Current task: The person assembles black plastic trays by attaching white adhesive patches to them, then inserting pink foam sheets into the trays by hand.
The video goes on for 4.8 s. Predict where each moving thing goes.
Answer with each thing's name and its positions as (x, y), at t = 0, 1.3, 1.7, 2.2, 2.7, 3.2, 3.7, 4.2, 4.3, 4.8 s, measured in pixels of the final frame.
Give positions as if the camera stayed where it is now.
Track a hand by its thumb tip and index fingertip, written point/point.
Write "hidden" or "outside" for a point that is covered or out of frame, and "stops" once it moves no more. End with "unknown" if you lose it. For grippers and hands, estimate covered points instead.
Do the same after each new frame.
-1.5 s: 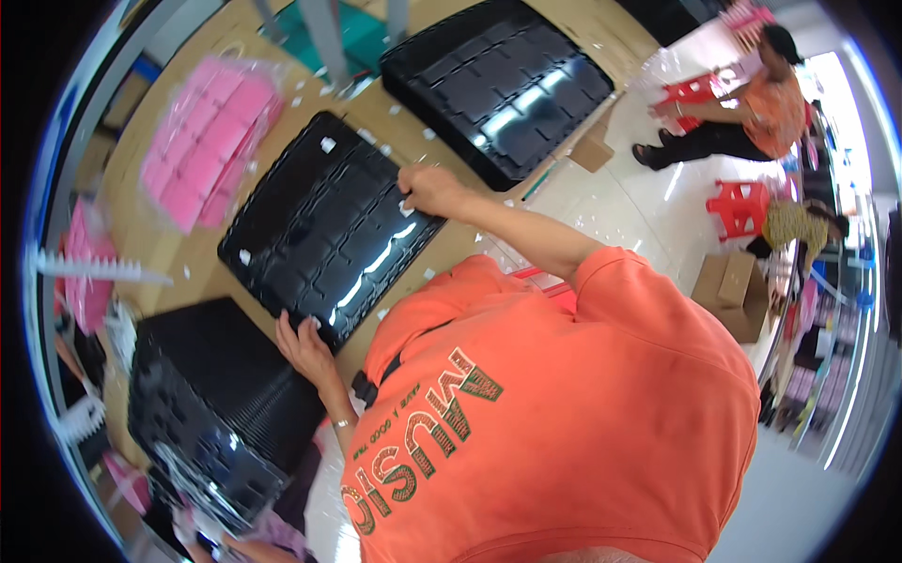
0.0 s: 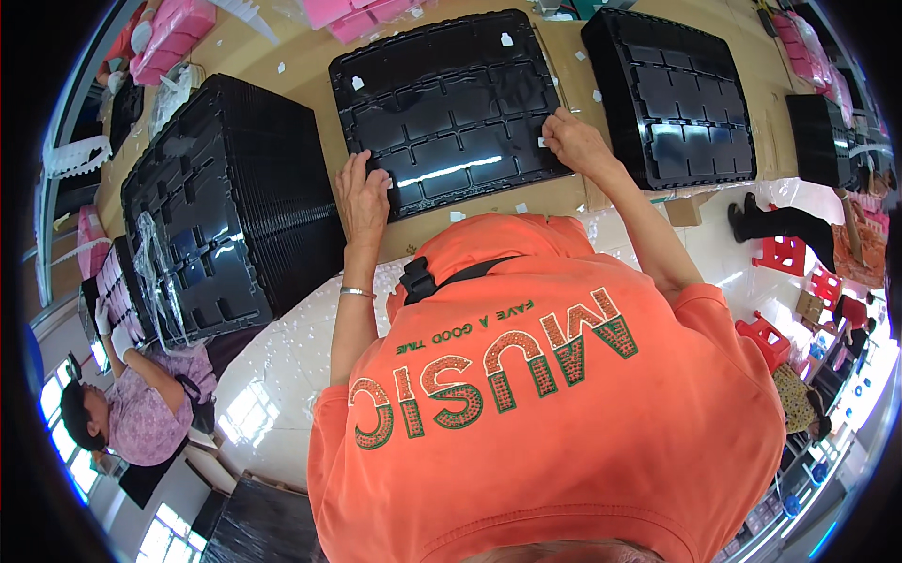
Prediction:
left hand: (386, 180)/(383, 175) (378, 187)/(377, 185) (358, 92)/(359, 89) (355, 92)/(357, 87) (359, 90)/(356, 88) (358, 87)/(357, 89) (356, 104)/(358, 97) (390, 191)/(381, 183) (365, 111)/(357, 104) (330, 30)/(320, 42)
right hand: (553, 139)/(551, 133) (527, 48)/(523, 42) (521, 45)/(515, 38) (516, 44)/(517, 42) (515, 44)/(515, 40) (515, 44)/(513, 41) (597, 231)/(590, 226) outside outside outside

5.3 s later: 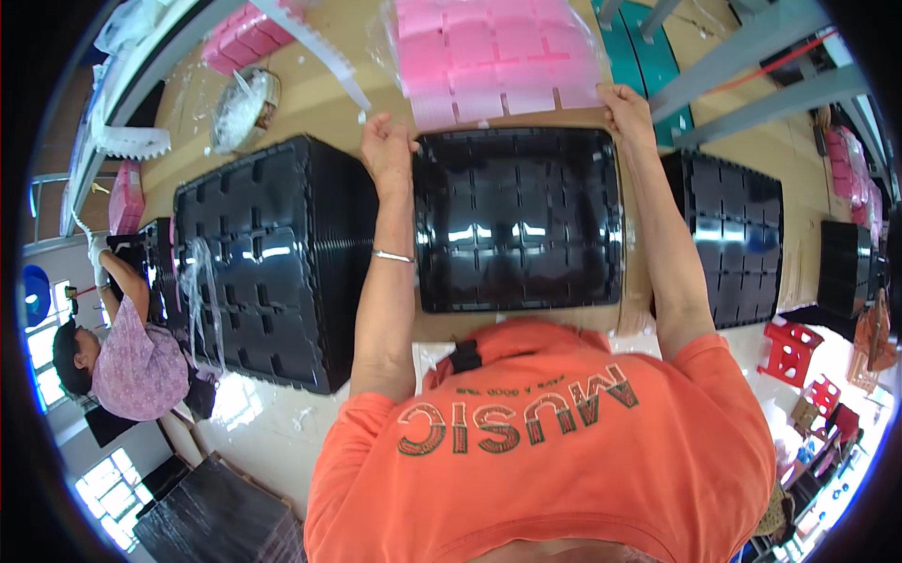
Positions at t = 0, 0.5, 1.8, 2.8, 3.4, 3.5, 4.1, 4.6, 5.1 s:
black plastic tray: (519, 221) (519, 221) (519, 221) (519, 221) (519, 221) (519, 221) (519, 221) (519, 219) (712, 235)
pink foam sheet: (499, 59) (507, 111) (522, 232) (517, 224) (519, 224) (519, 223) (516, 224) (519, 218) (711, 224)
left hand: (405, 120)/(397, 121) (429, 151)/(404, 145) (466, 302)/(454, 285) (470, 306)/(458, 286) (465, 198)/(449, 174) (465, 198)/(449, 173) (440, 181)/(430, 165) (416, 204)/(415, 200) (456, 176)/(456, 147)
right hand: (599, 86)/(599, 97) (607, 145)/(608, 147) (621, 292)/(620, 268) (610, 293)/(600, 272) (573, 194)/(582, 162) (573, 192)/(582, 162) (599, 181)/(608, 160) (619, 189)/(619, 188) (842, 296)/(820, 261)

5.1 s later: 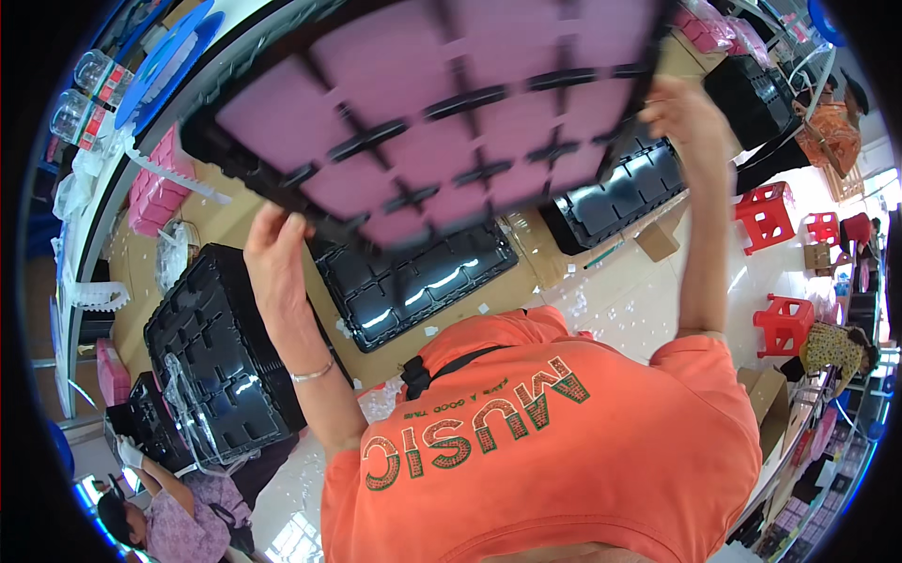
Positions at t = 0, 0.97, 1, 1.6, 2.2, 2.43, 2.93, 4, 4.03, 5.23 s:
black plastic tray: (437, 120) (601, 157) (602, 157) (595, 141) stops
strip of white adhesive patches: (180, 180) (180, 180) (180, 180) (180, 180) (208, 176) (209, 199) (219, 205) (218, 207) (219, 207) (211, 205)
white adhesive patch: hidden hidden hidden hidden hidden hidden (262, 214) (325, 235) stops
left hand: (300, 215)/(293, 196) (541, 194)/(545, 188) (541, 193)/(544, 188) (246, 193)/(215, 198) (275, 203)/(268, 194) (267, 219)/(257, 208) (260, 230)/(243, 220) (259, 243)/(260, 238) (258, 242)/(259, 238) (238, 248)/(243, 240)
right hand: (687, 81)/(649, 80) (683, 151)/(677, 138) (682, 150)/(676, 137) (633, 135)/(628, 121) (412, 171)/(403, 157) (280, 183)/(283, 176) (263, 206)/(276, 204) (250, 218)/(260, 219) (250, 218)/(260, 219) (255, 214)/(264, 213)

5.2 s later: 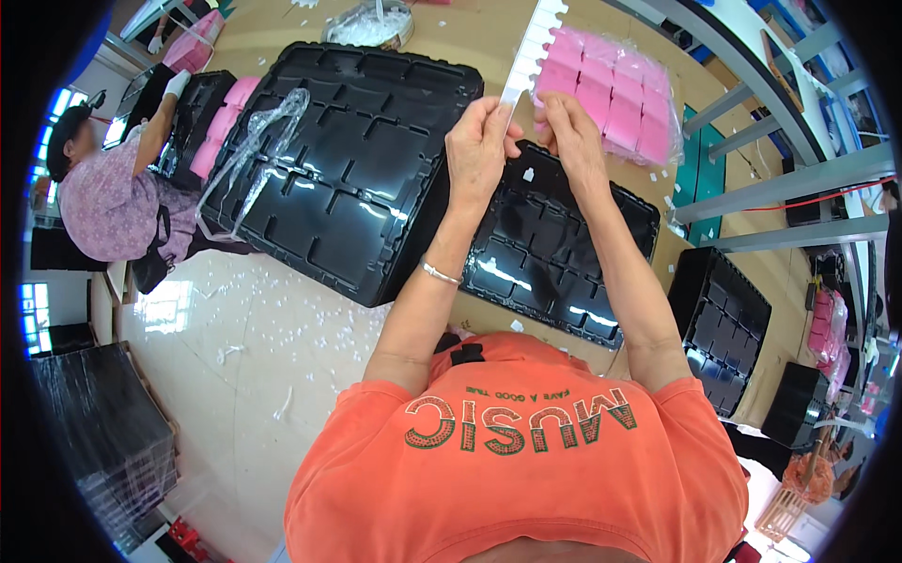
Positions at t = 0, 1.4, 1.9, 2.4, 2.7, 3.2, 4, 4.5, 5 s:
strip of white adhesive patches: (531, 53) (560, 43) (548, 48) (593, 38) stops
white adhesive patch: (537, 100) hidden hidden (637, 224) stops
white adhesive patch: hidden hidden (546, 81) (624, 308) (608, 314) stops
left hand: (506, 107)/(509, 105) (503, 103)/(506, 104) (506, 100)/(502, 98) (489, 217)/(471, 191) (476, 257)/(466, 234) (483, 255)/(481, 229) (482, 263)/(487, 253) (481, 259)/(484, 252) (484, 254)/(486, 249)
right hand: (541, 104)/(536, 109) (594, 146)/(595, 140) (549, 76)/(552, 94) (624, 304)/(629, 299) (606, 307)/(611, 299) (605, 313)/(618, 302) (616, 315)/(614, 308) (616, 317)/(613, 309) (613, 309)/(613, 306)

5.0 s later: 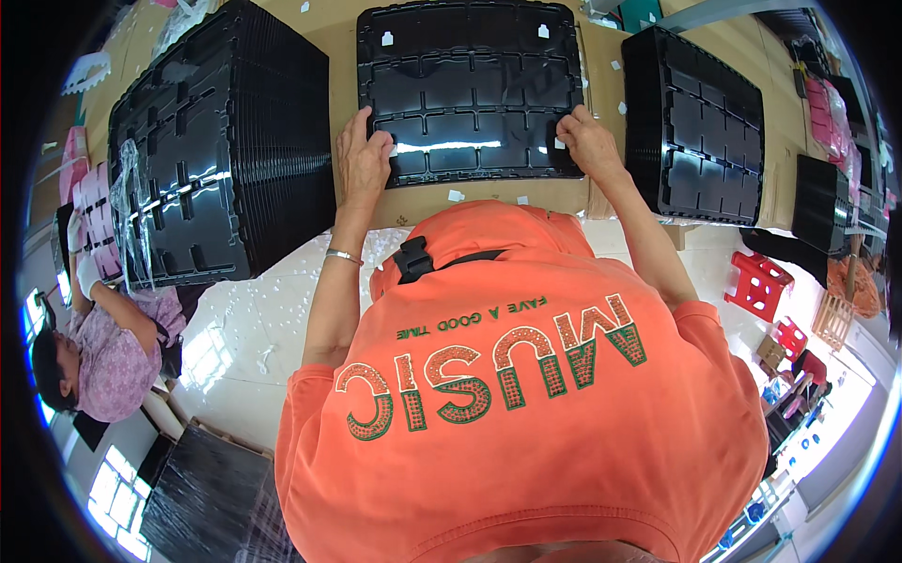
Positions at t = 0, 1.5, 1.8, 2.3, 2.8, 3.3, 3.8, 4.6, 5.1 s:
left hand: (389, 144)/(387, 139) (385, 52)/(389, 41) (380, 54)/(387, 44) (378, 47)/(385, 38) (381, 47)/(383, 43) (381, 47)/(384, 45) (367, 199)/(371, 183) outside outside
right hand: (565, 133)/(564, 130) (558, 40)/(549, 34) (553, 42)/(549, 36) (546, 37)/(549, 35) (547, 30)/(545, 31) (581, 99)/(582, 99) (593, 188)/(584, 180) outside outside

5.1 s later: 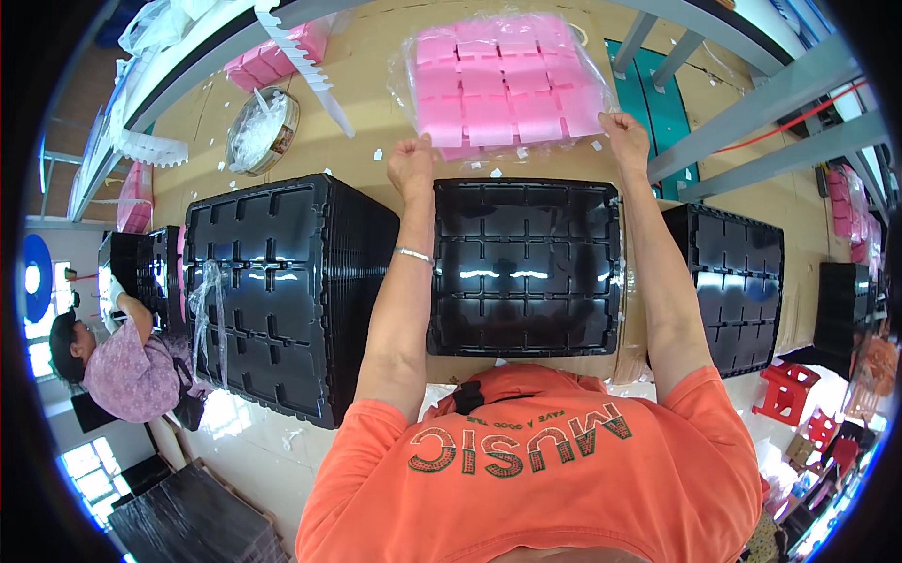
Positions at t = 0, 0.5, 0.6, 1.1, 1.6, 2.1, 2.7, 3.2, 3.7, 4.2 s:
pink foam sheet: (505, 84) (529, 212) (529, 220) (526, 259) (524, 262) stops
left hand: (430, 137)/(427, 146) (449, 271)/(431, 237) (450, 287)/(439, 256) (447, 316)/(442, 290) (445, 321)/(440, 294) (446, 323)/(443, 296) (446, 326)/(432, 306) (473, 348)/(466, 325) (469, 347)/(458, 326) (476, 260)/(461, 237)
right hand: (600, 117)/(606, 123) (618, 255)/(612, 243) (615, 274)/(607, 264) (606, 316)/(602, 307) (602, 320)/(598, 308) (602, 322)/(600, 307) (615, 322)/(624, 306) (603, 347)/(597, 326) (611, 336)/(603, 314) (600, 247)/(608, 228)

